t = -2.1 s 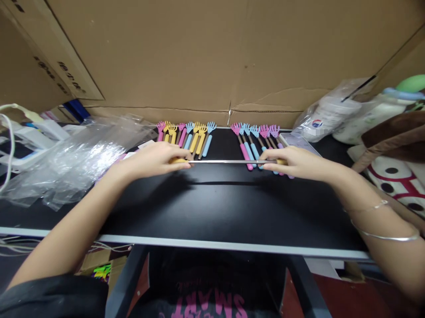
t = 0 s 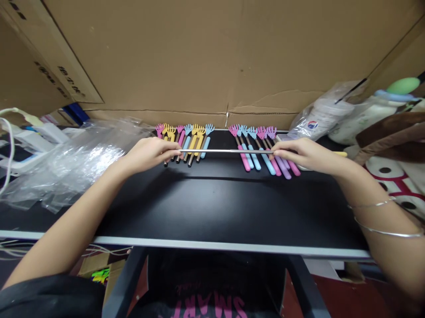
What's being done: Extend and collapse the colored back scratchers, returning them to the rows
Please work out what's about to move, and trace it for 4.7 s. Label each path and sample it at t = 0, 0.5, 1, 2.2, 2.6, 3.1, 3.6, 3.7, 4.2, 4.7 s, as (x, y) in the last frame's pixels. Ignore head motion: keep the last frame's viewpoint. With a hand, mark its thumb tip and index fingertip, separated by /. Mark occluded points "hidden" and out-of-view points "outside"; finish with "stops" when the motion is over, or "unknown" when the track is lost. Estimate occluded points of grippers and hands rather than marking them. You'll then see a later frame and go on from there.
yellow telescopic back scratcher: (239, 152) (233, 161) (233, 153) (235, 155) (236, 155) (237, 156) (232, 174) (232, 172) (236, 155) (240, 153)
left hand: (182, 151)/(180, 158) (198, 161)/(198, 159) (184, 152)/(178, 151) (187, 155)/(182, 156) (184, 157)/(180, 157) (184, 159)/(178, 162) (209, 174)/(202, 176) (212, 176)/(204, 177) (184, 157)/(180, 159) (168, 154)/(164, 158)
right hand: (270, 154)/(269, 160) (249, 167)/(246, 164) (270, 158)/(267, 158) (271, 159)/(271, 160) (279, 162)/(280, 169) (278, 165)/(282, 171) (243, 175)/(244, 176) (240, 177)/(242, 176) (275, 161)/(277, 167) (300, 156)/(307, 159)

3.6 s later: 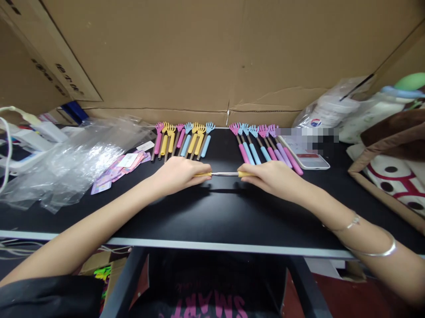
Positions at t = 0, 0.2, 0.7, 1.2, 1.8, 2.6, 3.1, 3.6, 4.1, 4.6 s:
yellow telescopic back scratcher: (232, 174) (233, 171) (236, 154) (241, 152) (236, 166) (229, 156) (228, 162) (227, 157) (228, 164) (233, 163)
left hand: (209, 174)/(202, 175) (212, 176)/(204, 176) (184, 157)/(179, 158) (167, 154)/(163, 158) (204, 168)/(200, 169) (199, 158)/(199, 156) (201, 159)/(205, 155) (195, 148)/(195, 141) (202, 161)/(200, 159) (196, 163)/(192, 162)
right hand: (244, 175)/(245, 175) (240, 177)/(242, 176) (277, 160)/(279, 167) (303, 156)/(310, 158) (252, 170)/(253, 171) (254, 160)/(255, 159) (252, 163)/(257, 168) (251, 157)/(257, 161) (248, 171)/(248, 167) (256, 167)/(257, 165)

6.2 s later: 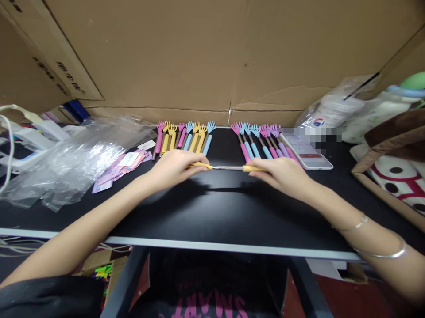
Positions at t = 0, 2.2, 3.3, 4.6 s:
yellow telescopic back scratcher: (236, 168) (237, 151) (233, 162) (238, 165)
left hand: (205, 166)/(203, 168) (188, 153)/(186, 155) (200, 164)/(192, 161) (205, 165)/(204, 158)
right hand: (250, 171)/(250, 170) (278, 158)/(274, 159) (255, 166)/(256, 165) (250, 170)/(249, 168)

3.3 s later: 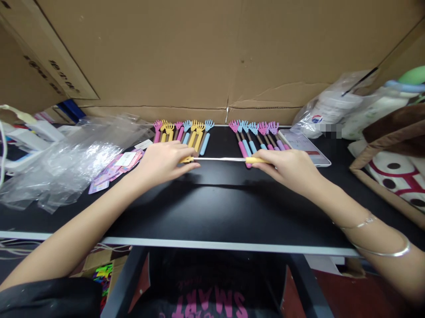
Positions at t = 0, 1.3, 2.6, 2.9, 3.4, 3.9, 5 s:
yellow telescopic back scratcher: (231, 160) (237, 163) (232, 171) (231, 168) (236, 150) (243, 148) (238, 161)
left hand: (197, 162)/(190, 160) (203, 164)/(202, 156) (213, 170)/(215, 166) (212, 167)/(211, 166) (188, 150)/(186, 152) (184, 150)/(183, 150) (208, 163)/(209, 159)
right hand: (253, 164)/(254, 163) (248, 168)/(247, 166) (243, 173)/(242, 168) (243, 172)/(242, 167) (274, 153)/(273, 156) (291, 147)/(283, 149) (258, 166)/(256, 164)

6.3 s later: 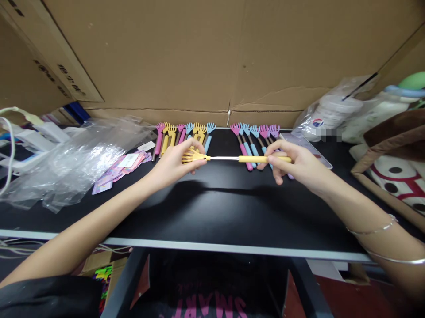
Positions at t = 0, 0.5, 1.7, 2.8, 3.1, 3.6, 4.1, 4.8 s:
yellow telescopic back scratcher: (236, 158) (240, 159) (236, 159) (236, 168) (243, 148) (245, 153) (245, 149) (243, 167)
left hand: (208, 162)/(202, 156) (204, 162)/(205, 158) (209, 161)/(206, 160) (219, 167)/(211, 166) (193, 148)/(187, 149) (189, 154)/(183, 154) (183, 153)/(177, 157) (216, 168)/(211, 169)
right hand: (264, 157)/(268, 158) (273, 162)/(265, 161) (257, 161)/(257, 159) (244, 170)/(245, 168) (281, 148)/(276, 146) (292, 158)/(293, 165) (290, 152)/(288, 157) (251, 168)/(247, 166)

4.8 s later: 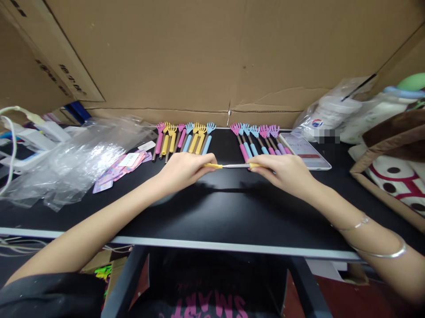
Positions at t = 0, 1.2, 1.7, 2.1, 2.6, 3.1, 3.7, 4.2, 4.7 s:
yellow telescopic back scratcher: (243, 166) (243, 151) (243, 164) (243, 166) (248, 148) (250, 150) (246, 164) (247, 149) (248, 145)
left hand: (217, 167)/(211, 168) (177, 156)/(168, 162) (207, 162)/(203, 164) (207, 165)/(202, 164) (179, 151)/(169, 154) (192, 155)/(187, 156) (218, 166)/(214, 165) (183, 150)/(178, 152) (175, 146)/(168, 149)

